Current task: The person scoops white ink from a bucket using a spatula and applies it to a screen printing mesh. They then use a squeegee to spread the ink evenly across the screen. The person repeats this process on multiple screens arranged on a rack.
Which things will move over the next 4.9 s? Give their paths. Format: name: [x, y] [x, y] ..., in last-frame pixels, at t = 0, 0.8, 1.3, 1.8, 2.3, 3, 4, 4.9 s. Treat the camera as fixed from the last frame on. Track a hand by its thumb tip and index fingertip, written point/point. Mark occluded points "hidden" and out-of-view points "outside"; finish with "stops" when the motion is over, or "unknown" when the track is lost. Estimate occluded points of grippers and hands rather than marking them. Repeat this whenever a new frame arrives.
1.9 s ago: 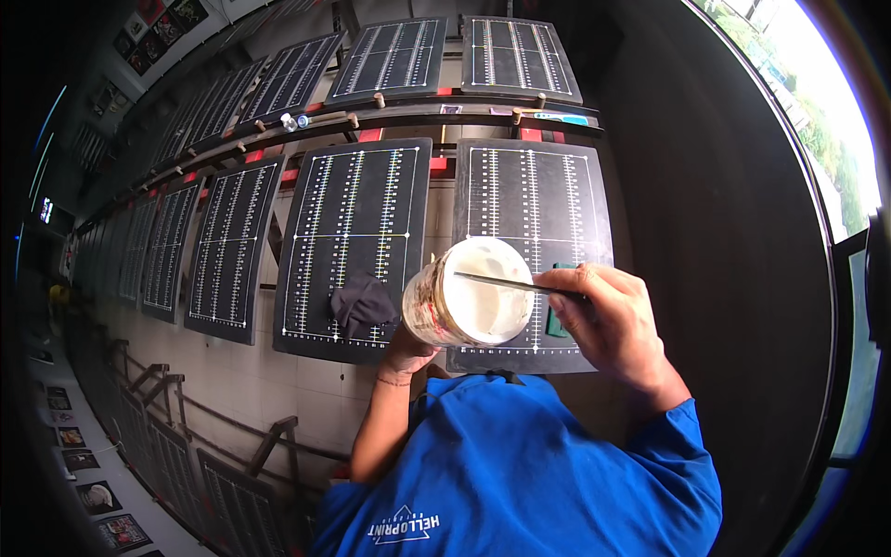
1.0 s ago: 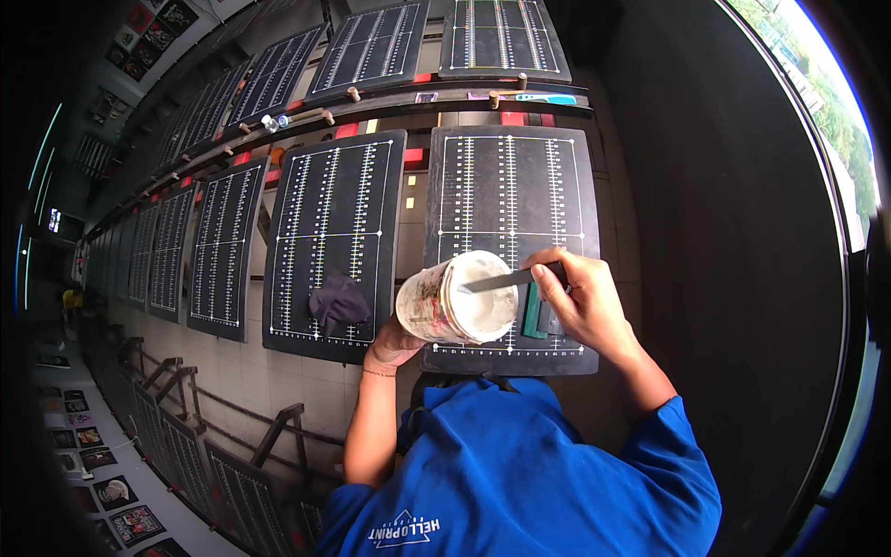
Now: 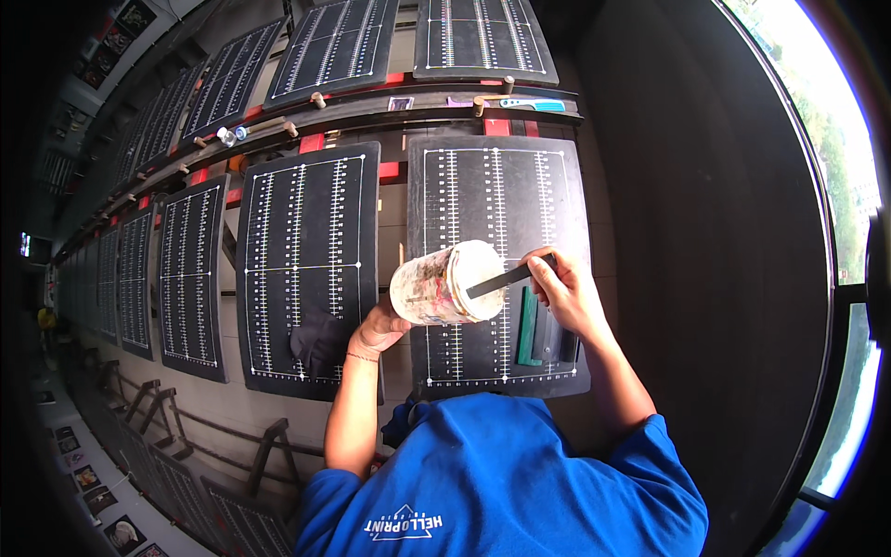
white ink bucket: [447, 284] [430, 230] [415, 245] [409, 271] [410, 307] [441, 353] [420, 312] [403, 366]
long black spatula: [510, 277] [539, 206] [562, 212] [548, 207] [556, 252] [507, 322] [533, 233] [492, 229]
left hand: [408, 327]/[425, 279] [403, 277]/[419, 246] [391, 298]/[408, 261] [385, 322]/[402, 281] [389, 348]/[398, 299] [415, 379]/[424, 326] [400, 354]/[407, 311] [390, 401]/[399, 356]
right hand: [532, 259]/[524, 264] [585, 210]/[579, 213] [611, 218]/[604, 224] [558, 254]/[558, 239] [607, 271]/[601, 263] [535, 294]/[533, 305] [573, 225]/[571, 237] [509, 259]/[501, 242]

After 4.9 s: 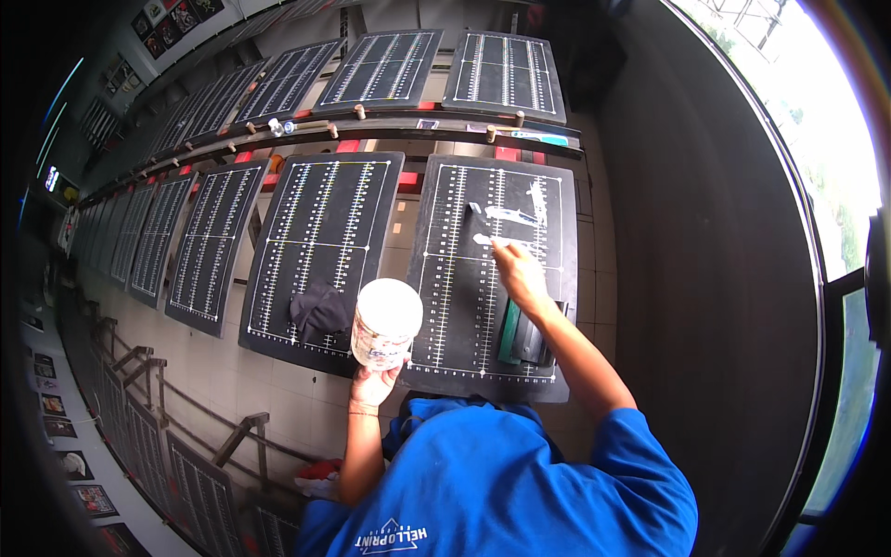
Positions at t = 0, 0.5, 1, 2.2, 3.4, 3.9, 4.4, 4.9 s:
white ink bucket: [386, 323] [355, 351] [346, 332] [219, 269] [195, 278] stops
long black spatula: [483, 224] [459, 300] [414, 288] [183, 266] stops
green-bladed squeegee: [526, 338] [526, 338] [526, 338] hidden [543, 327] [522, 274] [469, 222] [484, 355]
dark cloth rag: [319, 309] [319, 309] [319, 309] [319, 309] [324, 313] [320, 338] [311, 372] [341, 430]
left hand: [367, 369]/[387, 336] [350, 397]/[365, 362] [337, 376]/[357, 341] [225, 295]/[235, 292] [305, 314]/[299, 310] [315, 358]/[307, 354] [306, 383]/[301, 383] [338, 425]/[332, 426]
right hand: [498, 258]/[493, 243] [469, 360]/[467, 343] [485, 283]/[477, 277] [189, 262]/[197, 261] [565, 344]/[584, 344] [534, 283]/[549, 270] [482, 245]/[482, 240] [500, 375]/[491, 356]

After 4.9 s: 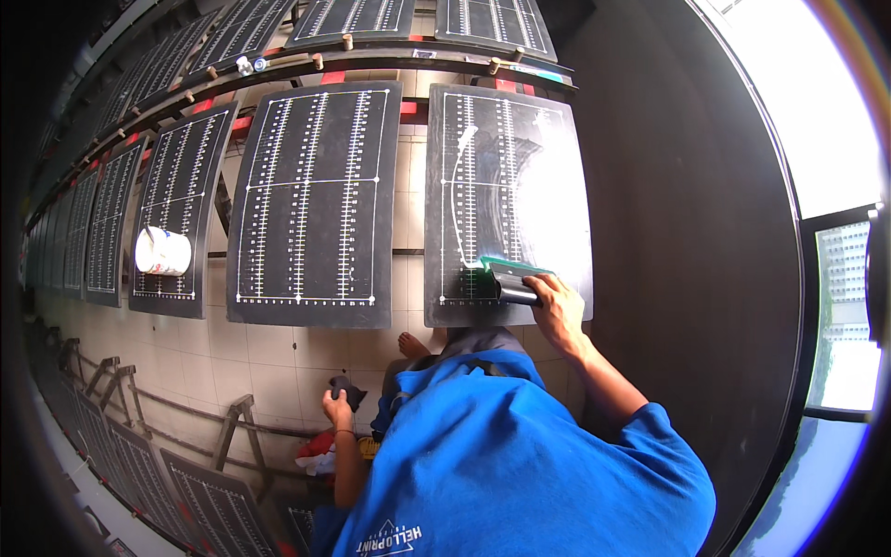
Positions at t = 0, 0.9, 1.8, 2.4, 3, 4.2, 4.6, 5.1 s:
green-bladed squeegee: [515, 281] [473, 120] [515, 267] [515, 261] [512, 224] [529, 161] [530, 275] [518, 267]
dark cloth rag: [347, 393] [383, 412] [371, 382] [369, 386] [372, 409] [362, 389] [345, 370] [324, 381]
left hand: [343, 389]/[336, 391] [380, 411]/[376, 417] [367, 378]/[367, 379] [367, 382]/[368, 384] [369, 406]/[368, 410] [357, 388]/[352, 390] [344, 368]/[339, 367] [325, 384]/[324, 381]
right hand: [537, 299]/[528, 280] [498, 118]/[493, 116] [543, 277]/[530, 261] [546, 272]/[535, 256] [530, 237]/[522, 215] [554, 169]/[540, 154] [537, 307]/[542, 282] [537, 295]/[540, 283]

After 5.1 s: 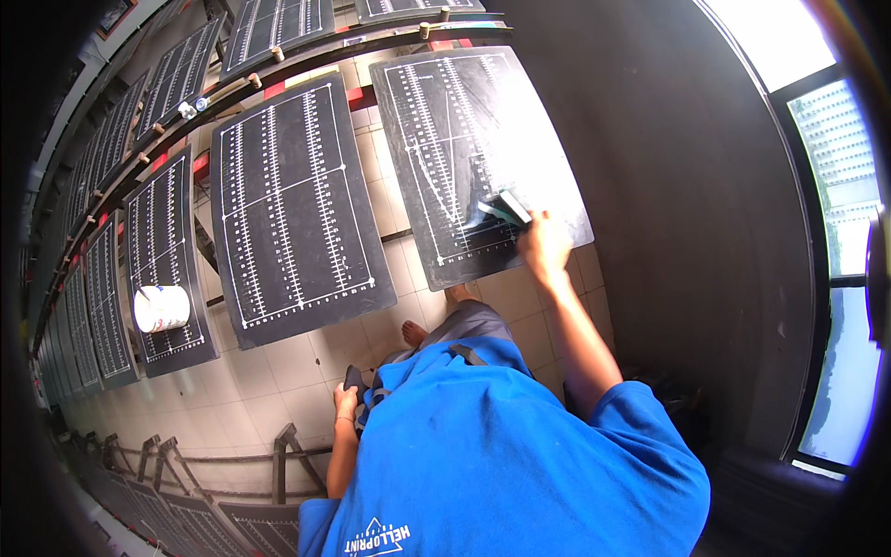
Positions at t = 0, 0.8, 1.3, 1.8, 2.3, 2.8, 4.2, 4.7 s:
green-bladed squeegee: [507, 209] [491, 275] [443, 167] [466, 224] [432, 110] [419, 113] [502, 237] [478, 112]
dark cloth rag: [354, 382] [361, 385] [374, 395] [378, 362] [386, 386] [398, 377] [379, 365] [382, 378]
left hand: [356, 385]/[354, 383] [362, 387]/[362, 388] [373, 394]/[371, 398] [377, 363]/[381, 365] [383, 386]/[384, 389] [394, 376]/[397, 378] [380, 365]/[381, 366] [378, 375]/[377, 377]
right hand: [533, 230]/[532, 218] [518, 287]/[499, 268] [466, 175]/[447, 161] [489, 235]/[470, 214] [455, 115]/[438, 104] [437, 108]/[421, 102] [527, 253]/[514, 234] [498, 118]/[483, 105]

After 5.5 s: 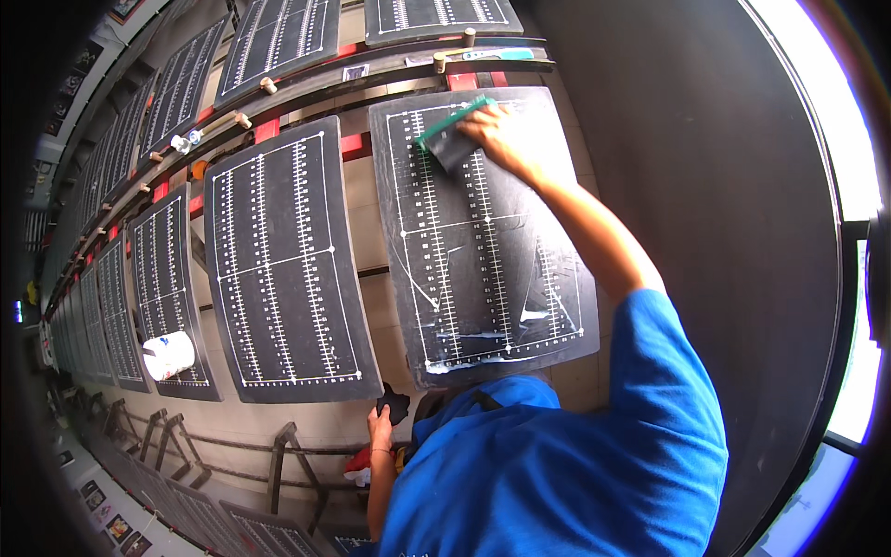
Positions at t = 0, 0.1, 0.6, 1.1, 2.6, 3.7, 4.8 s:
green-bladed squeegee: [454, 135] [445, 122] [519, 179] [545, 317] [555, 323] [511, 184] [553, 292]
dark cloth rag: [393, 405] [390, 413] [386, 407] [365, 395] [353, 401] [416, 426] [369, 407]
left hand: [386, 404]/[387, 402] [382, 411]/[383, 410] [381, 406]/[383, 407] [362, 394]/[363, 393] [350, 402]/[351, 399] [413, 428]/[412, 428] [365, 407]/[367, 406]
right hand: [476, 135]/[461, 124] [472, 117]/[456, 111] [552, 188]/[535, 169] [565, 340]/[560, 317] [565, 342]/[566, 321] [529, 186]/[517, 176] [579, 310]/[570, 291]

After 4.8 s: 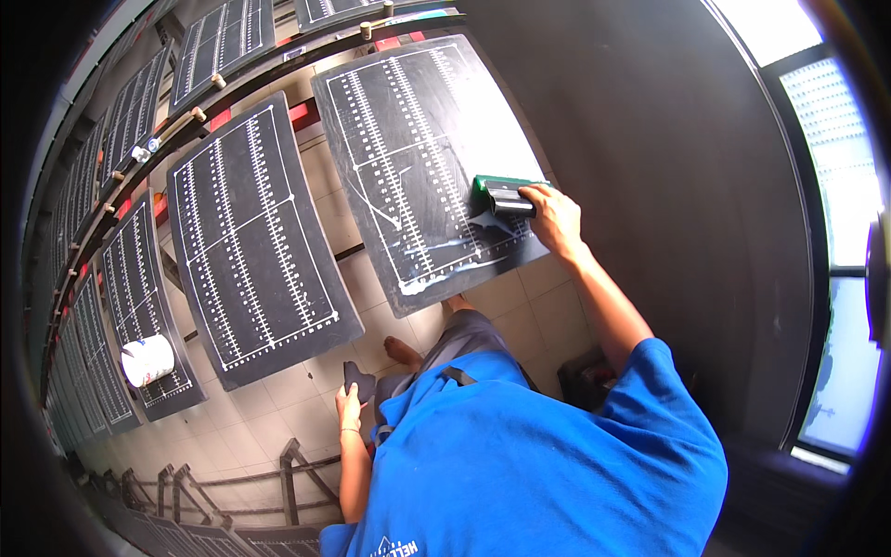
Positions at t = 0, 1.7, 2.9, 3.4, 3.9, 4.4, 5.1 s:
green-bladed squeegee: [508, 195] [433, 179] [267, 192] [380, 164] [416, 267] [446, 267] [473, 194]
dark cloth rag: [358, 382] [377, 341] [349, 393] [366, 368] [436, 310] [461, 294] [483, 284]
left hand: [353, 382]/[356, 382] [368, 338]/[373, 331] [345, 398]/[347, 389] [366, 372]/[363, 361] [441, 316]/[431, 304] [468, 298]/[454, 285] [490, 291]/[480, 277]
right hand: [538, 207]/[524, 190] [446, 182]/[439, 182] [282, 191]/[284, 179] [408, 165]/[397, 154] [437, 248]/[414, 252] [461, 238]/[442, 257] [481, 175]/[468, 176]

